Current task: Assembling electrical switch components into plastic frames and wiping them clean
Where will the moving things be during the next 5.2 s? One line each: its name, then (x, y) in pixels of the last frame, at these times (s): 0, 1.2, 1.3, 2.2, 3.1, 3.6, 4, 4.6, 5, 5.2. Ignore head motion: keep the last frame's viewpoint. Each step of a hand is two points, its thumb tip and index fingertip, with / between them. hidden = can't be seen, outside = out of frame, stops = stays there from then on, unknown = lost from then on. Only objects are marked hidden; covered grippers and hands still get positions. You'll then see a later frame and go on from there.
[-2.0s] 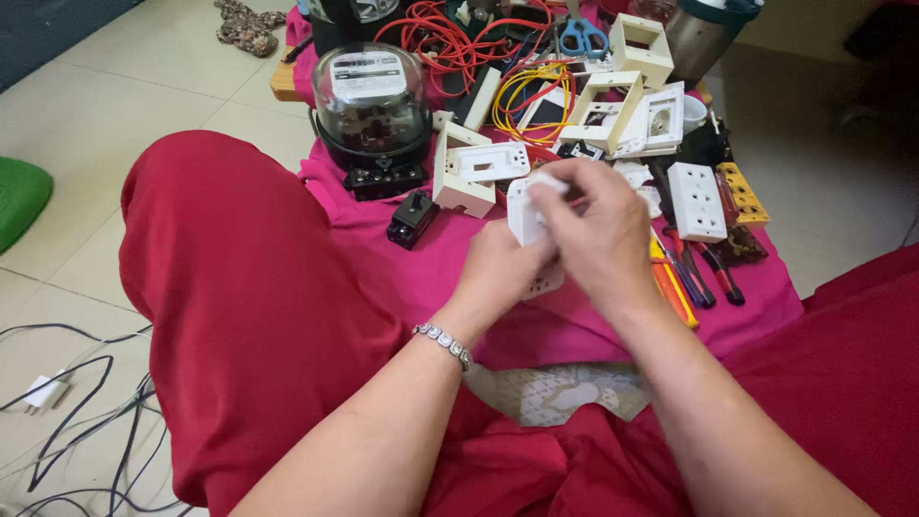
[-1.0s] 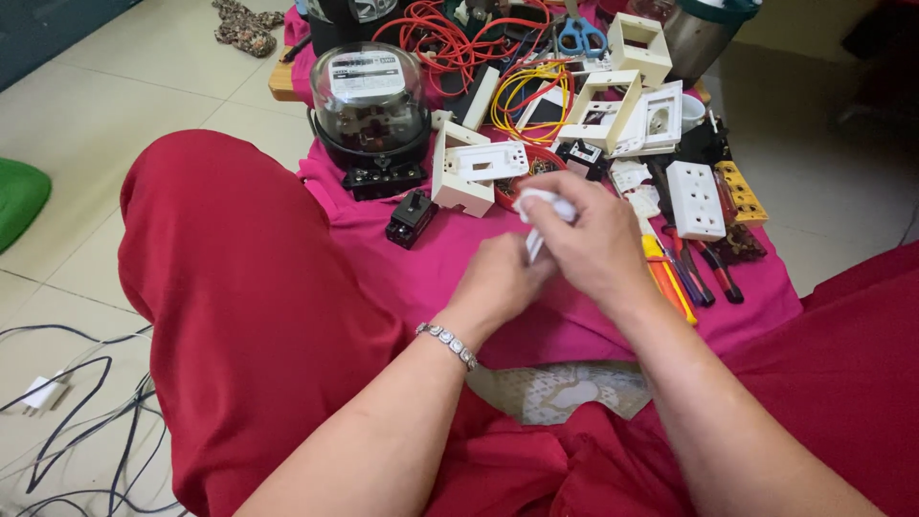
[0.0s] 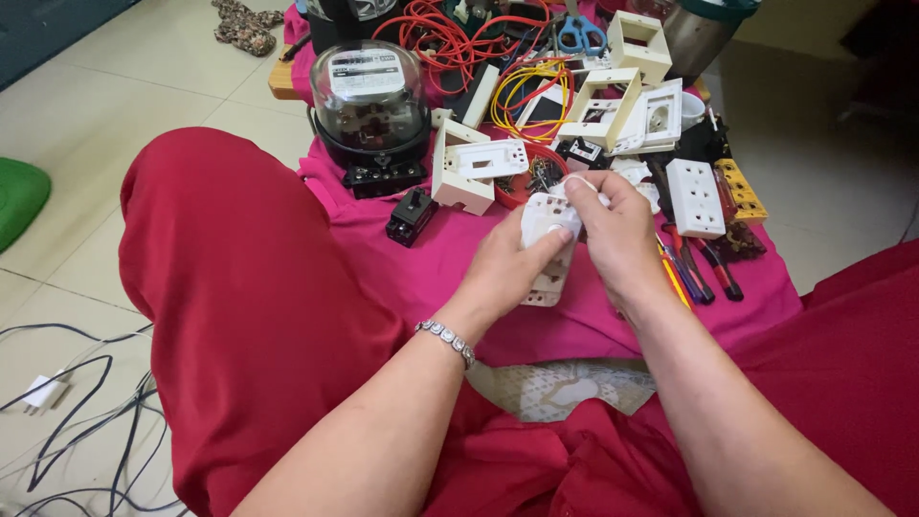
white switch plate with black switch: (547, 247) (511, 242) (515, 245) (495, 246) (497, 214) (519, 231) (521, 236) (486, 218) (482, 159) (476, 142)
white cotton wad: (577, 192) (531, 216) (535, 210) (503, 227) (539, 214) (555, 213) (554, 227) (566, 254) (540, 210) (523, 193)
left hand: (573, 238)/(548, 213) (492, 187)/(502, 202) (492, 179)/(522, 202) (474, 178)/(519, 200) (463, 173)/(489, 165) (500, 179)/(526, 178) (511, 187)/(523, 171) (445, 198)/(453, 197) (441, 174)/(446, 188) (448, 176)/(452, 189)
right hand: (578, 184)/(570, 183) (520, 209)/(526, 200) (529, 208)/(536, 199) (507, 235)/(507, 226) (538, 220)/(540, 209) (550, 219)/(556, 208) (545, 231)/(554, 219) (547, 203)/(530, 223) (517, 173)/(520, 186) (499, 160)/(509, 171)

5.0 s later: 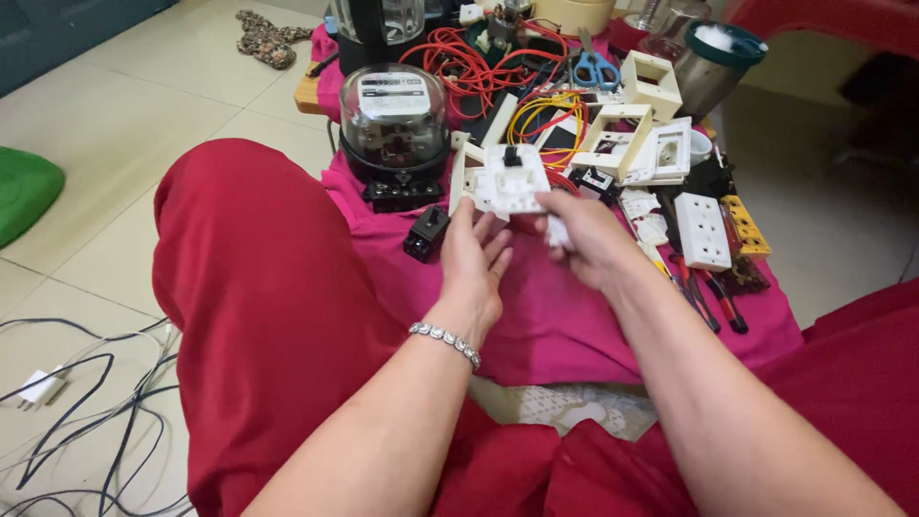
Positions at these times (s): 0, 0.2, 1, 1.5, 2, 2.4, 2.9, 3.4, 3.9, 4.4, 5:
white switch plate with black switch: (510, 180) (501, 161) (514, 171) stops
white cotton wad: (557, 231) (540, 213) hidden hidden (594, 239) (588, 216) (569, 214) (571, 214) (574, 218) (546, 237) (528, 247)
white three-socket outlet: (702, 231) (702, 231) (709, 225) (584, 186) (528, 224) (564, 246) (553, 243) (561, 253) (567, 267) (541, 259) (520, 248)
left hand: (465, 191)/(466, 204) (471, 193)/(471, 206) (501, 220)/(512, 222) (527, 199)/(522, 217) (525, 206)/(525, 207) (535, 208)/(550, 226) (525, 202)/(541, 218) (539, 214)/(549, 230) (554, 220)/(556, 236) (521, 209)/(530, 232) (487, 195)/(511, 229)
right hand: (537, 194)/(538, 207) (519, 180)/(527, 191) (696, 244)/(740, 264) (574, 216)/(607, 215) (590, 239)/(583, 215) (583, 218)/(589, 197) (555, 237)/(571, 192) (566, 226)/(577, 209) (566, 225)/(577, 205) (540, 236)/(539, 222) (514, 255)/(512, 243)

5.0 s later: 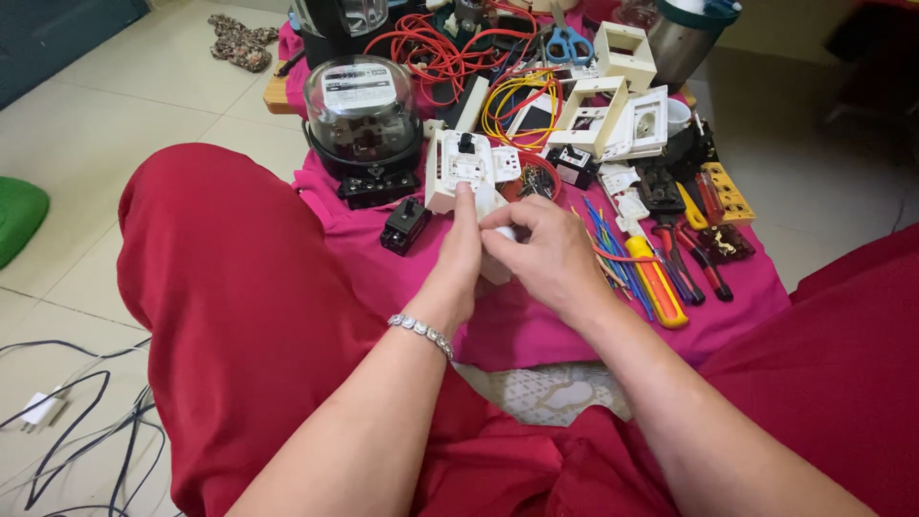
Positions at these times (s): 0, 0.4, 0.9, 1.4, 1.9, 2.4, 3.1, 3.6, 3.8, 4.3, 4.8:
white cotton wad: (501, 233) (507, 239) (519, 224) (519, 224) (519, 219) (523, 216) (525, 216) (525, 215) (525, 216) (525, 216) (524, 204)
white three-socket outlet: (491, 234) (485, 218) (487, 210) (487, 211) (478, 208) (481, 207) (482, 205) (482, 206) (482, 206) (482, 206) (498, 213)
left hand: (458, 184)/(488, 217) (440, 172)/(476, 195) (447, 170)/(485, 191) (447, 172)/(483, 195) (437, 173)/(475, 191) (436, 173)/(479, 192) (439, 172)/(478, 193) (440, 169)/(478, 191) (439, 170)/(478, 191) (438, 171)/(478, 192) (462, 173)/(487, 197)
right hand: (487, 242)/(485, 230) (497, 251)/(492, 237) (517, 217)/(518, 199) (520, 219)/(520, 204) (514, 239)/(512, 205) (522, 233)/(519, 208) (523, 230)/(521, 206) (522, 229)/(521, 207) (522, 229)/(520, 207) (522, 229)/(521, 208) (528, 202)/(533, 185)

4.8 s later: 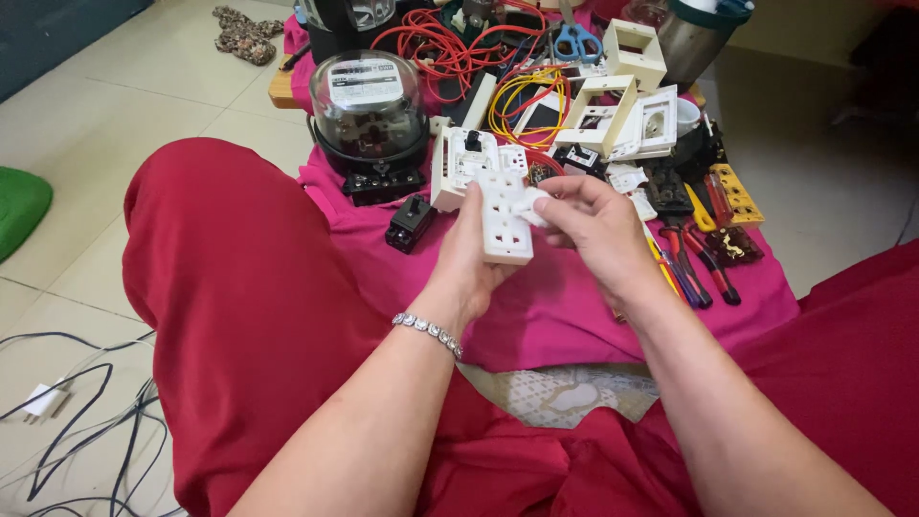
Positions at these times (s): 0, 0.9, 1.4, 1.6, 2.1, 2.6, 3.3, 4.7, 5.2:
white cotton wad: (531, 205) (524, 219) (522, 220) (554, 206) (564, 205) (542, 208) (563, 201) (552, 209) (549, 202)
white three-socket outlet: (504, 214) (513, 234) (519, 247) (534, 252) (543, 256) (515, 220) (530, 219) stops
left hand: (469, 173)/(493, 197) (488, 187)/(496, 202) (495, 188)/(508, 211) (527, 198)/(529, 217) (565, 239)/(556, 227) (539, 238)/(531, 219) (540, 238)/(538, 224) (554, 234)/(541, 217) (548, 232)/(537, 213)
right hand: (535, 203)/(540, 186) (513, 231)/(510, 213) (508, 227)/(507, 206) (547, 211)/(549, 195) (553, 207)/(547, 191) (534, 210)/(524, 193) (554, 200)/(546, 188) (562, 201)/(549, 199) (564, 200)/(553, 194)

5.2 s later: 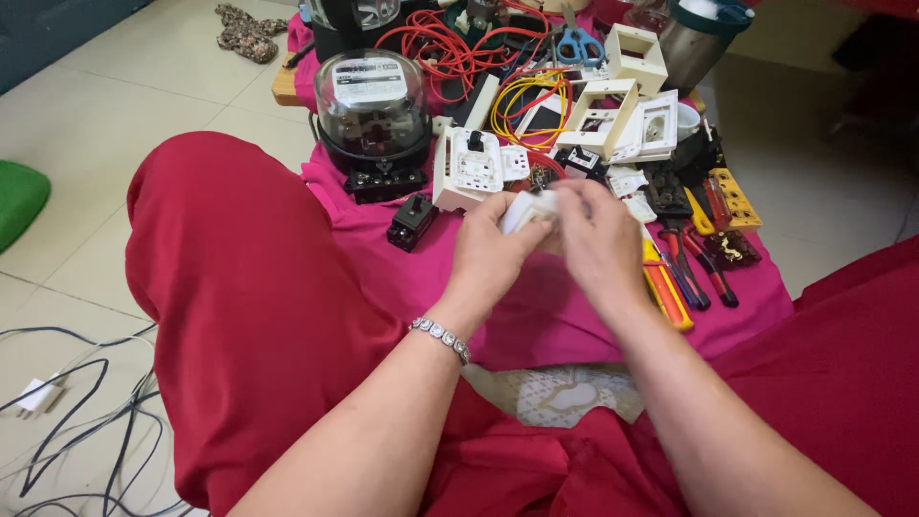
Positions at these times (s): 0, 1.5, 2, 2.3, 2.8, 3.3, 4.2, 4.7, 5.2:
white cotton wad: (549, 200) (494, 183) (496, 208) (549, 194) (539, 199) (515, 209) (501, 229) (495, 232) (487, 238)
white three-socket outlet: (524, 214) (501, 223) (505, 220) (531, 231) (519, 225) (498, 207) (483, 204) stops
left hand: (547, 229)/(536, 211) (486, 185)/(507, 184) (486, 194)/(504, 199) (515, 196)/(536, 207) (493, 197)/(514, 201) (467, 185)/(496, 184) (454, 183)/(484, 178) (449, 181)/(474, 180) (448, 179)/(460, 176)
right hand: (563, 197)/(552, 192) (513, 206)/(500, 173) (502, 224)/(502, 202) (541, 208)/(546, 184) (541, 215)/(542, 196) (527, 220)/(524, 204) (513, 240)/(507, 224) (506, 244)/(506, 229) (499, 244)/(496, 228)

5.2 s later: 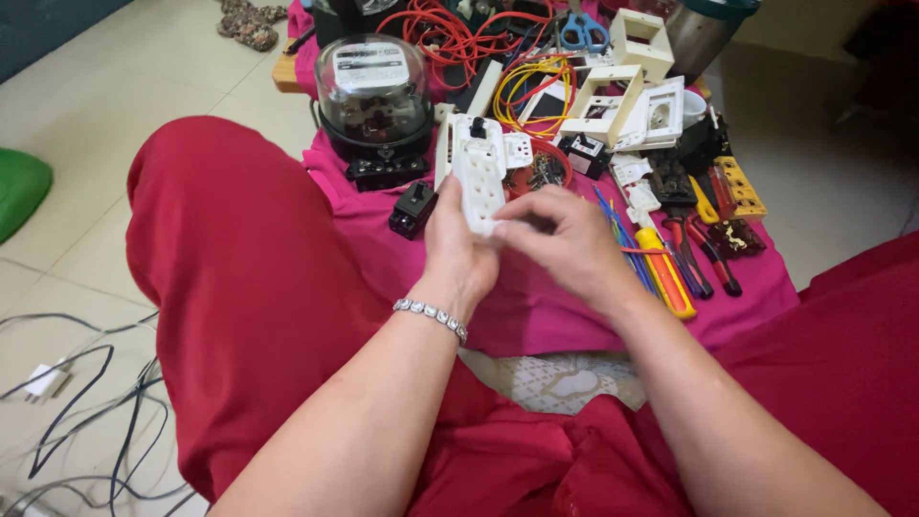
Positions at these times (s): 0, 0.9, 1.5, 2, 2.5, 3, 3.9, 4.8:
white cotton wad: (490, 227) (525, 197) (566, 173) (572, 179) (585, 184) (579, 180) (527, 195) (537, 185)
white three-socket outlet: (481, 190) (509, 203) (551, 218) (558, 239) (539, 205) (543, 202) (518, 212) (527, 205)
left hand: (450, 167)/(463, 165) (479, 172)/(486, 160) (531, 190)/(537, 171) (563, 212)/(561, 196) (554, 224)/(547, 204) (551, 226)/(545, 206) (534, 212)/(528, 202) (553, 227)/(545, 208)
right hand: (502, 233)/(499, 217) (529, 203)/(530, 193) (562, 182)/(563, 165) (565, 181)/(555, 169) (564, 187)/(565, 174) (576, 182)/(581, 158) (525, 206)/(526, 182) (543, 187)/(542, 173)

